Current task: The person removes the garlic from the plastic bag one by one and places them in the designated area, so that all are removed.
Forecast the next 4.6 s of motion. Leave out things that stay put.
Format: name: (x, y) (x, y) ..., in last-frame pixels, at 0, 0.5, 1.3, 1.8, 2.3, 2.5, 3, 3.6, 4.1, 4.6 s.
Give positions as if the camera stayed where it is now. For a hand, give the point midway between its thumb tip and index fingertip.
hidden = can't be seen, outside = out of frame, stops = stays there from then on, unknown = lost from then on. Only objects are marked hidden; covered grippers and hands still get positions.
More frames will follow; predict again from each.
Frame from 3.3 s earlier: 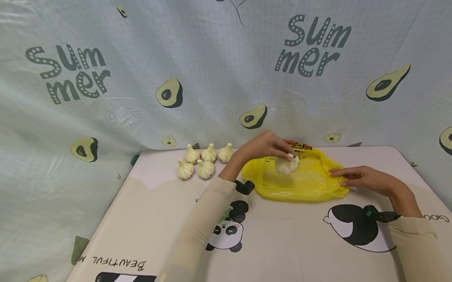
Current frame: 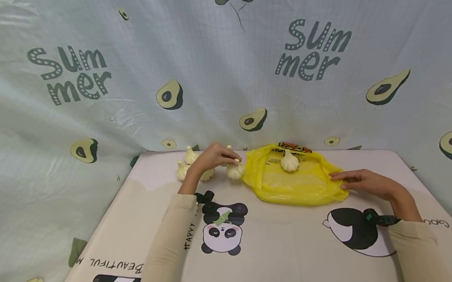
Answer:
white garlic bulb: (235, 171) (231, 170) (225, 171) stops
left hand: (236, 163) (232, 163) (227, 163) (228, 158) (245, 154) (257, 156) (278, 152) (291, 153) (290, 156) (292, 157)

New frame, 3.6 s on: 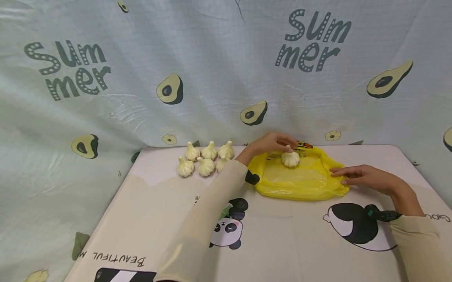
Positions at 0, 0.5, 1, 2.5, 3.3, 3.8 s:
white garlic bulb: (290, 158) (291, 159) (292, 160) (271, 172) (261, 173) (252, 176)
left hand: (291, 148) (290, 151) (293, 151) (270, 163) (263, 164) (255, 165)

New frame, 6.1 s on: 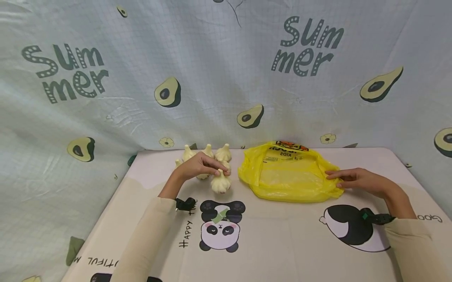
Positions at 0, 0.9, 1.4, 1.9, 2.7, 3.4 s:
white garlic bulb: (220, 183) (196, 186) (179, 190) (171, 188) (173, 188) (175, 187)
left hand: (220, 172) (194, 177) (178, 180) (169, 180) stops

